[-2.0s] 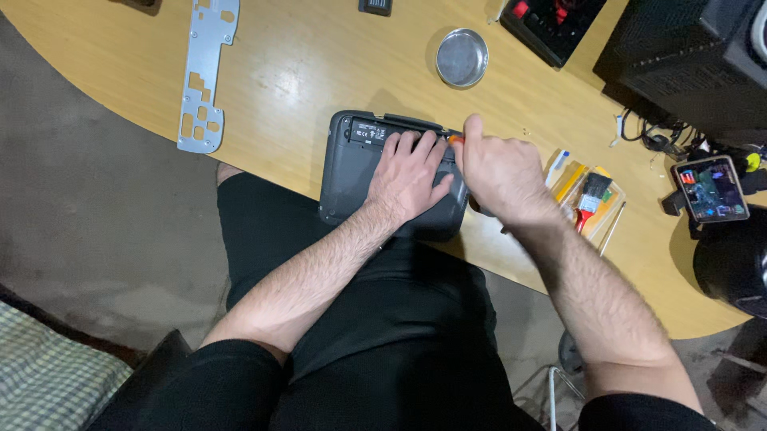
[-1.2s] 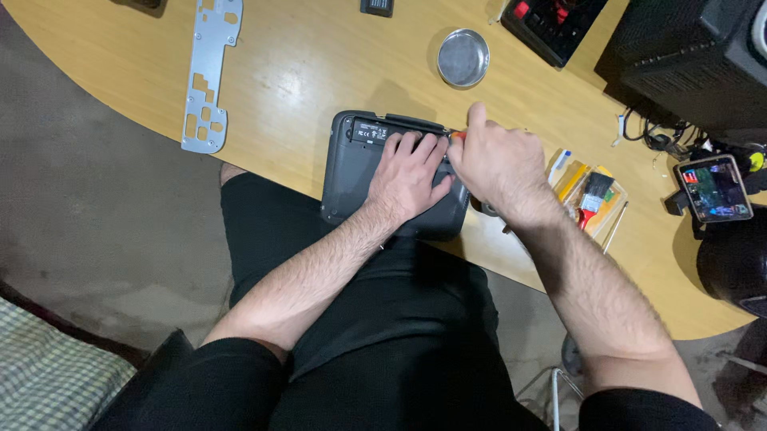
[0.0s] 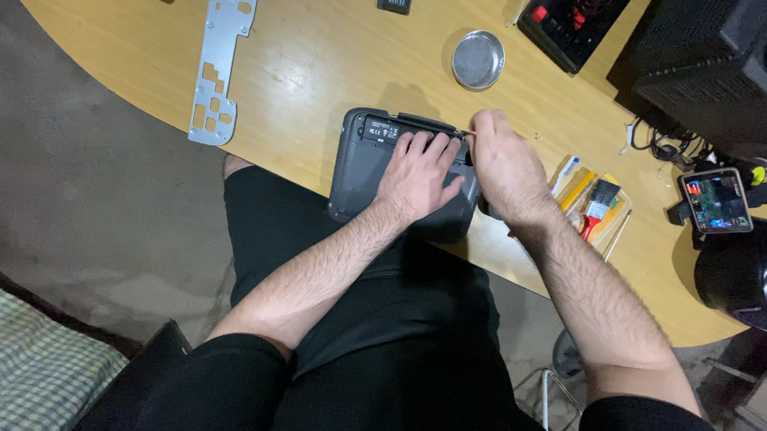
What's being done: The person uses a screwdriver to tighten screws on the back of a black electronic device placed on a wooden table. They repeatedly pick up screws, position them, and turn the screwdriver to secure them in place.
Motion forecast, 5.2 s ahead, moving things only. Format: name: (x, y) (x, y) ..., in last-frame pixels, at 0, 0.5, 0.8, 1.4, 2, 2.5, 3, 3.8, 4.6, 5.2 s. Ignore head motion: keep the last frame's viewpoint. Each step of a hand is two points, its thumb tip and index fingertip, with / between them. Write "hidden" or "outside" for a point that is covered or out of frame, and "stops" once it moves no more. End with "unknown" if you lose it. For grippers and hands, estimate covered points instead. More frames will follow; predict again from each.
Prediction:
right hand: (472, 142)/(476, 133) (467, 143)/(466, 133) (465, 143)/(465, 131) (461, 136)/(475, 126) (467, 141)/(469, 133) (469, 143)/(468, 134) (472, 158)/(465, 145) (468, 132)/(492, 139) (470, 139)/(489, 137) (474, 140)/(486, 131)

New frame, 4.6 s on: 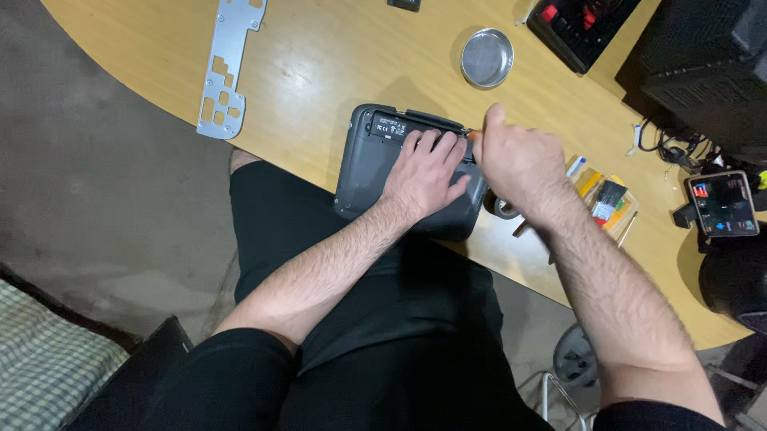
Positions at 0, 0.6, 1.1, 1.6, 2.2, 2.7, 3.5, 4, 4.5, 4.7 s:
orange-handled screwdriver: (475, 135) (480, 135) (479, 137) (480, 138) (480, 137) (461, 246) (476, 283) (490, 290) (546, 244) (581, 202)
left hand: (465, 175)/(461, 143) (467, 175)/(465, 141) (467, 176)/(462, 141) (467, 174)/(463, 141) (429, 141)/(429, 113) (420, 229)/(426, 228) (432, 276)/(430, 271) (447, 287)/(449, 288) (466, 238)/(475, 210) (473, 237)/(488, 196)
right hand: (478, 136)/(496, 134) (482, 137)/(494, 129) (490, 129)/(508, 139) (482, 142)/(497, 139) (488, 131)/(503, 140) (473, 240)/(461, 240) (461, 282)/(466, 270) (468, 288)/(480, 280) (526, 230)/(534, 229) (562, 189)/(572, 188)

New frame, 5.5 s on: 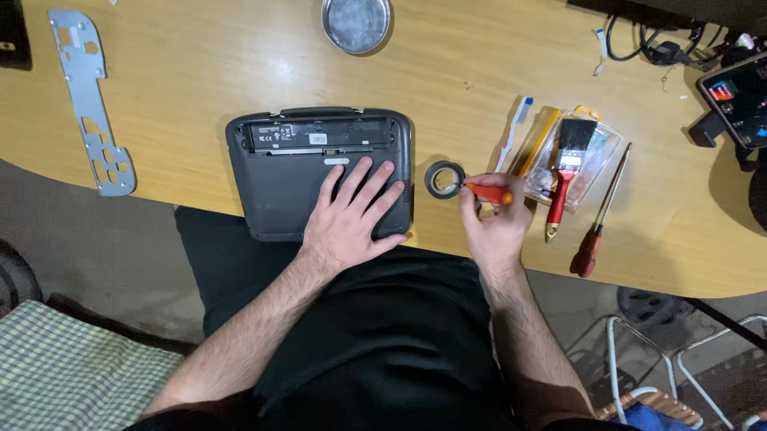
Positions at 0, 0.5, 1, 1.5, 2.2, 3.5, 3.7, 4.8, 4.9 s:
orange-handled screwdriver: (485, 192) (476, 194) (505, 200) (452, 208) (447, 205) (435, 212) (428, 219) (395, 230) (394, 228)
tiny metal screw: hidden hidden (453, 200) (408, 213) (402, 213) hidden hidden hidden hidden
left hand: (410, 232)/(405, 183) (408, 232)/(404, 183) (402, 222)/(390, 169) (380, 237)/(379, 223) (383, 240)/(391, 222) (380, 235)/(392, 220) (378, 234)/(391, 219) (381, 248)/(388, 222) (380, 249)/(388, 221)
right hand: (466, 183)/(486, 182) (459, 187)/(470, 186) (477, 194)/(494, 193) (425, 208)/(443, 203) (422, 205)/(442, 198) (411, 209)/(433, 205) (402, 217)/(422, 212) (395, 228)/(405, 223) (401, 225)/(418, 223)

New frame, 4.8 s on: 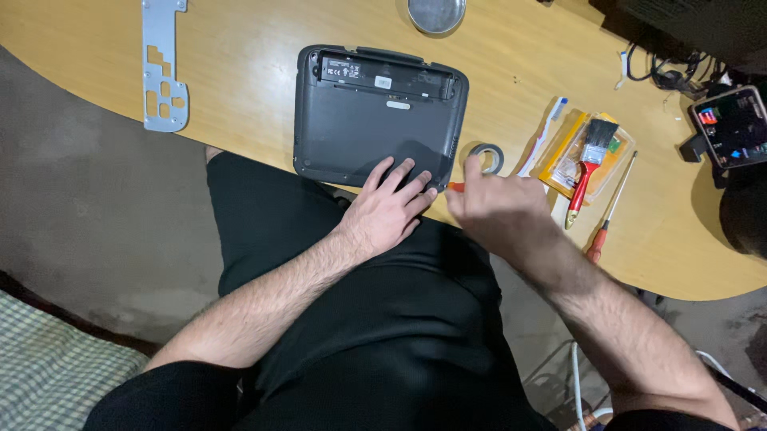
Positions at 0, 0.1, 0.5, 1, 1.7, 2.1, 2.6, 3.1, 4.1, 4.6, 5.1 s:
left hand: (417, 220)/(431, 193) (416, 221)/(431, 193) (416, 217)/(429, 194) (418, 213)/(432, 192) (417, 213)/(431, 192) (418, 212)/(431, 192) (417, 213)/(431, 193) (418, 212)/(431, 192) (416, 212)/(429, 193) (441, 196)/(437, 168) (447, 196)/(453, 179)
right hand: (460, 184)/(468, 181) (463, 183)/(477, 184) (459, 179)/(478, 189) (463, 181)/(477, 182) (454, 187)/(476, 180) (467, 189)/(474, 173) (455, 180)/(481, 182) (462, 186)/(477, 187) (457, 185)/(475, 190) (458, 183)/(460, 195) (446, 183)/(471, 190)

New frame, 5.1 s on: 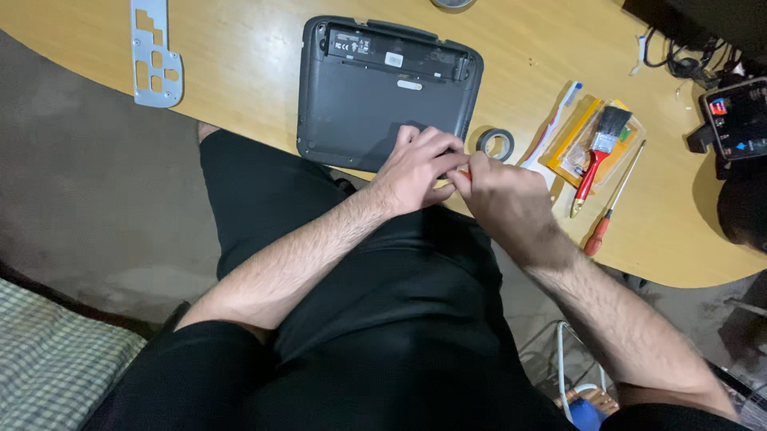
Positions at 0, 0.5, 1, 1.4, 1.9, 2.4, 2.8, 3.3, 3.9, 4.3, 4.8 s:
orange-handled screwdriver: (465, 175) (503, 178) (515, 206) (531, 182) (549, 174) (550, 181) (531, 167) (536, 166) (537, 172) (529, 176) (499, 184)
tiny metal screw: hidden (459, 171) (477, 144) (489, 126) (506, 101) stops
tiny metal screw: hidden hidden hidden hidden hidden hidden hidden (487, 161) (487, 162) (488, 164) (458, 171)
left hand: (455, 183)/(462, 165) (458, 186)/(457, 160) (475, 164)/(466, 164) (497, 112)/(498, 103) (500, 105)/(505, 91) (455, 167)/(455, 148) (453, 167)/(453, 149) (489, 170)/(483, 149) (489, 161)/(483, 160) (486, 162)/(479, 162) (423, 182)/(430, 168)
right hand: (456, 171)/(481, 178) (492, 170)/(500, 174) (506, 195)/(517, 198) (520, 174)/(524, 172) (543, 166)/(540, 166) (536, 171)/(550, 174) (515, 157)/(531, 159) (532, 158)/(537, 163) (523, 164)/(538, 166) (512, 166)/(532, 171) (485, 176)/(501, 179)

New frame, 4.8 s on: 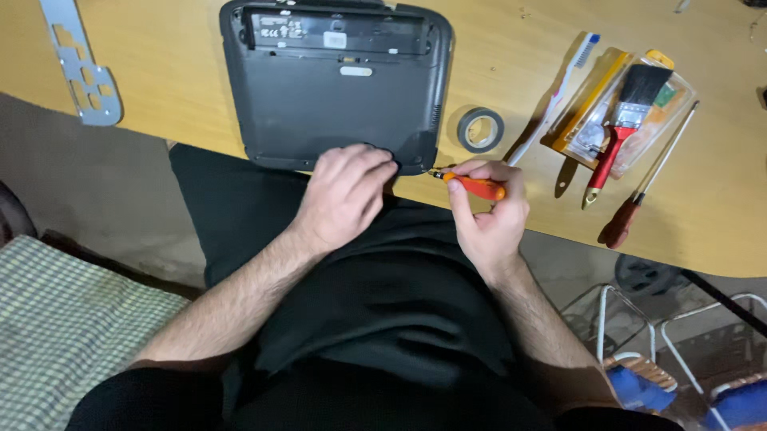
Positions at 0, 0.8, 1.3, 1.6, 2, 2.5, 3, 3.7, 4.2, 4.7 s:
orange-handled screwdriver: (473, 184) (458, 183) (457, 182) (455, 182) (433, 180) (432, 179) (422, 184) (418, 188) (421, 189) (426, 181)
left hand: (386, 184)/(395, 166) (395, 190)/(415, 177) (394, 188)/(411, 178) (394, 186)/(412, 176) (398, 187)/(413, 174) (396, 191)/(409, 174) (397, 193)/(408, 180) (395, 192)/(404, 181) (449, 179)/(435, 164) (442, 181)/(441, 171)
right hand: (457, 176)/(476, 179) (440, 176)/(454, 174) (437, 174)/(450, 173) (435, 174)/(449, 173) (434, 187)/(447, 178) (432, 184)/(463, 190) (425, 183)/(459, 189) (418, 187)/(447, 184) (412, 182)/(428, 171) (420, 182)/(453, 190)

